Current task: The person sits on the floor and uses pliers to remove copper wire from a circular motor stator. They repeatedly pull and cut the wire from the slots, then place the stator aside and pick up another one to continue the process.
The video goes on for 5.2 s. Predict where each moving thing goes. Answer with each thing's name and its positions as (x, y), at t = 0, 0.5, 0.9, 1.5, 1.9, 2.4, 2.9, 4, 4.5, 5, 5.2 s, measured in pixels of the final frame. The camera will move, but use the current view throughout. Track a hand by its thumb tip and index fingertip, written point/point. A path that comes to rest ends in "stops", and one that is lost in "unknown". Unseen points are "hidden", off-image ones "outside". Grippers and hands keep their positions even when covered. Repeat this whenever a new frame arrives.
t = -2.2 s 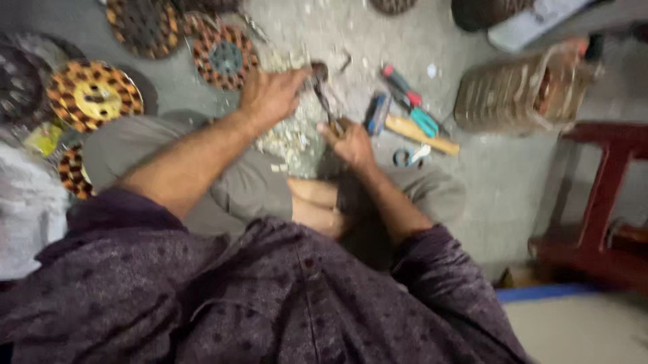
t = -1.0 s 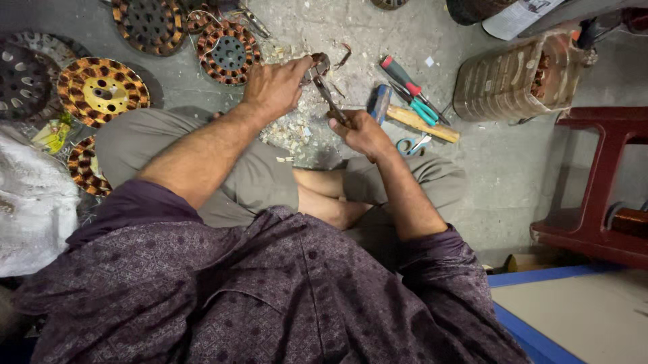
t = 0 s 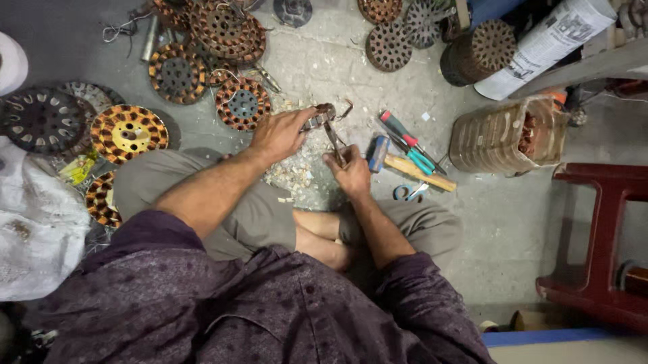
right hand: (324, 153)/(342, 155) (327, 168)/(325, 159) (329, 170)/(330, 163) (325, 157)/(337, 164) (322, 154)/(343, 155) (333, 163)/(335, 162) (331, 163)/(339, 154) (324, 152)/(340, 163) (328, 168)/(327, 158) (326, 163)/(332, 154) (322, 159)/(338, 148)

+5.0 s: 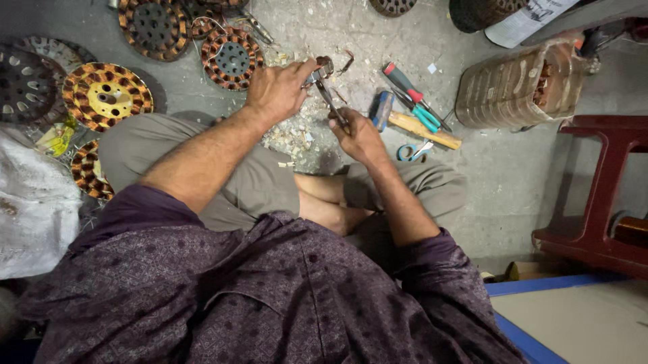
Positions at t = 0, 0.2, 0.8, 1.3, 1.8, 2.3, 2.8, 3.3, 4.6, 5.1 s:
right hand: (329, 122)/(335, 113) (325, 117)/(341, 105) (323, 111)/(335, 116) (330, 117)/(335, 122) (329, 124)/(329, 116) (316, 121)/(334, 122) (325, 109)/(344, 116) (330, 125)/(327, 115) (320, 112)/(337, 115) (329, 121)/(325, 116)

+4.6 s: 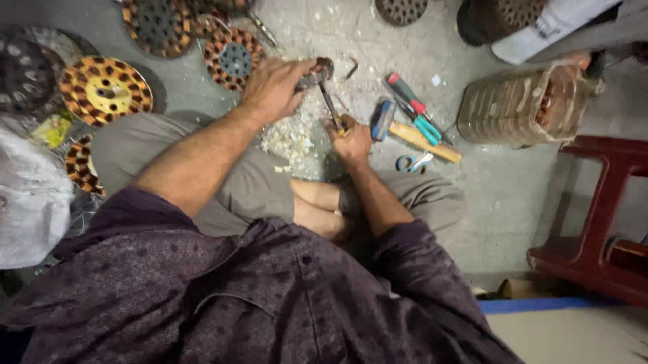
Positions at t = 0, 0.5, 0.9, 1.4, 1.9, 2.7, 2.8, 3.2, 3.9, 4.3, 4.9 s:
right hand: (319, 118)/(336, 122) (328, 128)/(323, 122) (325, 132)/(325, 121) (313, 126)/(330, 126) (321, 119)/(333, 122) (324, 122)/(329, 124) (325, 129)/(323, 114) (328, 132)/(329, 124) (320, 119)/(335, 127) (323, 115)/(347, 115) (325, 137)/(323, 120)

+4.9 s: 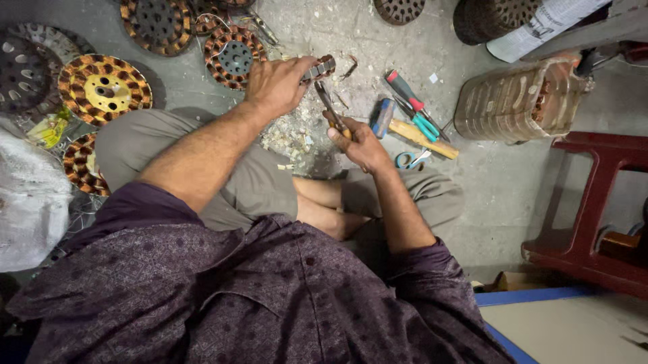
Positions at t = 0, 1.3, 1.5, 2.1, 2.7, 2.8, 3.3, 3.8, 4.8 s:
yellow-handled pliers: (333, 114) (334, 110) (335, 107) (335, 104) (338, 107) (337, 108) (336, 104) (332, 106) (339, 103)
right hand: (328, 133)/(325, 117) (320, 120)/(335, 119) (319, 116)/(331, 117) (323, 113)/(337, 125) (332, 125)/(332, 114) (332, 127)/(335, 119) (327, 114)/(340, 109) (317, 119)/(332, 119) (330, 117)/(329, 114)

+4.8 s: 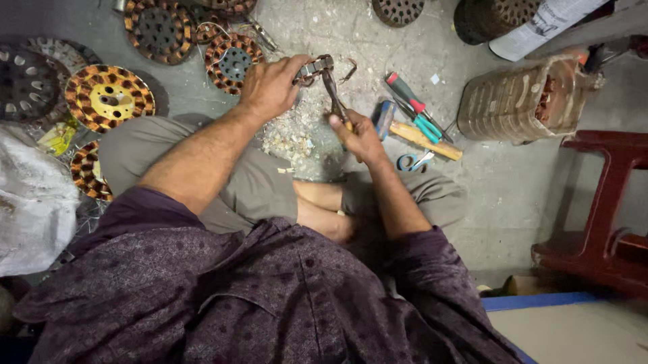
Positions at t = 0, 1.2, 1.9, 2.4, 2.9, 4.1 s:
dark copper-wound motor stator: (314, 69) (318, 74) (319, 73) (312, 79) (309, 66) (280, 41)
yellow-handled pliers: (338, 105) (329, 114) (336, 105) (331, 119) (332, 138) (305, 146)
left hand: (297, 88)/(309, 56) (298, 90)/(316, 64) (297, 90)/(311, 67) (292, 92)/(301, 70) (294, 77)/(301, 56) (282, 53)/(280, 35)
right hand: (328, 120)/(329, 116) (318, 129)/(334, 123) (319, 120)/(337, 122) (327, 129)/(335, 120) (324, 148)/(324, 142) (426, 109)/(430, 109)

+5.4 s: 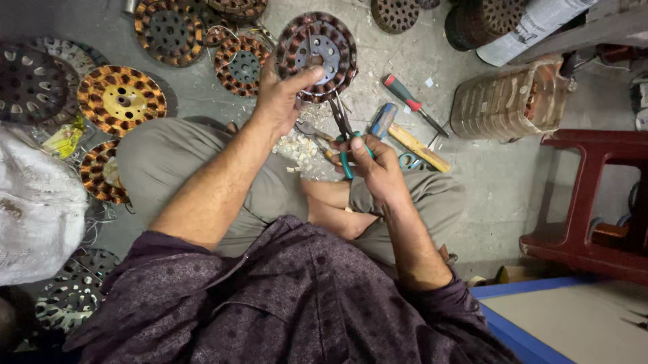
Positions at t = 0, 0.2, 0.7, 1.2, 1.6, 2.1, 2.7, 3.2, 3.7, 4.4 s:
dark copper-wound motor stator: (317, 56) (320, 57) (325, 63) (331, 68) (314, 56) (320, 62) (328, 76) (337, 81) (325, 64) (330, 71)
teal-handled long-nose pliers: (347, 136) (349, 139) (337, 140) (338, 143) (342, 150) (360, 140) (349, 144) (347, 162) (337, 151) (339, 149)
left hand: (318, 74)/(308, 46) (321, 75)/(310, 46) (321, 78)/(316, 49) (328, 81)/(326, 55) (318, 69)/(301, 47) (323, 77)/(310, 51) (329, 89)/(326, 61) (333, 93)/(330, 63) (322, 74)/(318, 54) (327, 81)/(325, 61)
right hand: (357, 142)/(343, 149) (357, 141)/(346, 155) (352, 145)/(337, 162) (356, 142)/(344, 168) (340, 155)/(328, 159) (354, 149)/(355, 151) (351, 148)/(345, 166) (361, 166)/(348, 179) (356, 155)/(330, 169) (357, 150)/(342, 173)

